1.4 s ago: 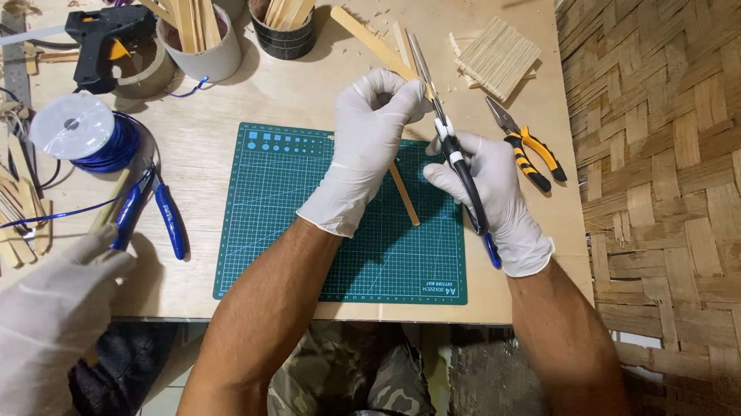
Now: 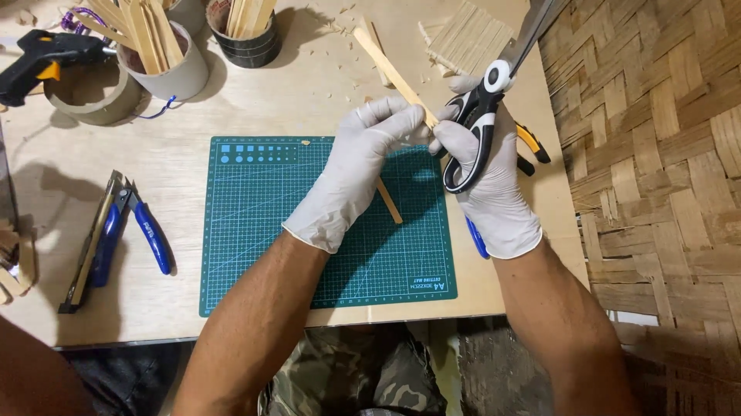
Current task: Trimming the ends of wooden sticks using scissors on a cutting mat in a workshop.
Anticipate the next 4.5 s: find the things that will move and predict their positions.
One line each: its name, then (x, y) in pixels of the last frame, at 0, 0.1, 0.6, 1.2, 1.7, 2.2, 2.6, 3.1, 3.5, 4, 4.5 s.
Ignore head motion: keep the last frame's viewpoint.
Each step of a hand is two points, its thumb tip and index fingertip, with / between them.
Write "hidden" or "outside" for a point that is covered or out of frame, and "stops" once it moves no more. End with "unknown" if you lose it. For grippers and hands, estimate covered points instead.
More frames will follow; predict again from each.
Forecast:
black and white scissors: (494, 83) (496, 83) (487, 84) (481, 79) (498, 71) (495, 71) (495, 73) (476, 80) (467, 91) (440, 99) (428, 105)
flat wooden craft stick: (396, 79) (402, 81) (414, 74) (419, 115) (408, 103) (378, 93) (396, 103) (419, 116) (401, 112) (311, 52) outside
left hand: (429, 111)/(429, 118) (428, 118)/(426, 123) (436, 122)/(427, 128) (444, 131)/(444, 113) (424, 113)/(435, 100) (409, 101)/(401, 87) (420, 106)/(414, 81) (417, 132)/(415, 118) (397, 116)/(399, 110) (318, 47)/(306, 36) outside
right hand: (433, 125)/(453, 97) (434, 128)/(444, 106) (432, 129)/(443, 96) (443, 114)/(464, 82) (457, 110)/(460, 88) (444, 112)/(464, 77) (446, 113)/(469, 78) (446, 107)/(469, 75) (439, 110)/(467, 74) (426, 121)/(440, 86) (414, 123)/(432, 82)

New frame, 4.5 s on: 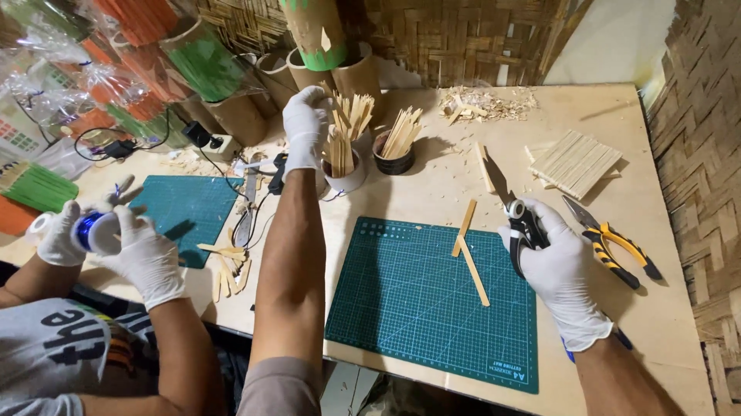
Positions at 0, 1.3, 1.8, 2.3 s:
black and white scissors: (516, 214) (567, 232) (569, 352) (546, 359)
left hand: (334, 99)/(331, 94) (435, 284)/(431, 275) (402, 307)/(401, 303) (402, 312)/(389, 322)
right hand: (504, 226)/(520, 198) (526, 258)/(548, 228) (531, 355)/(558, 334) (516, 365)/(547, 359)

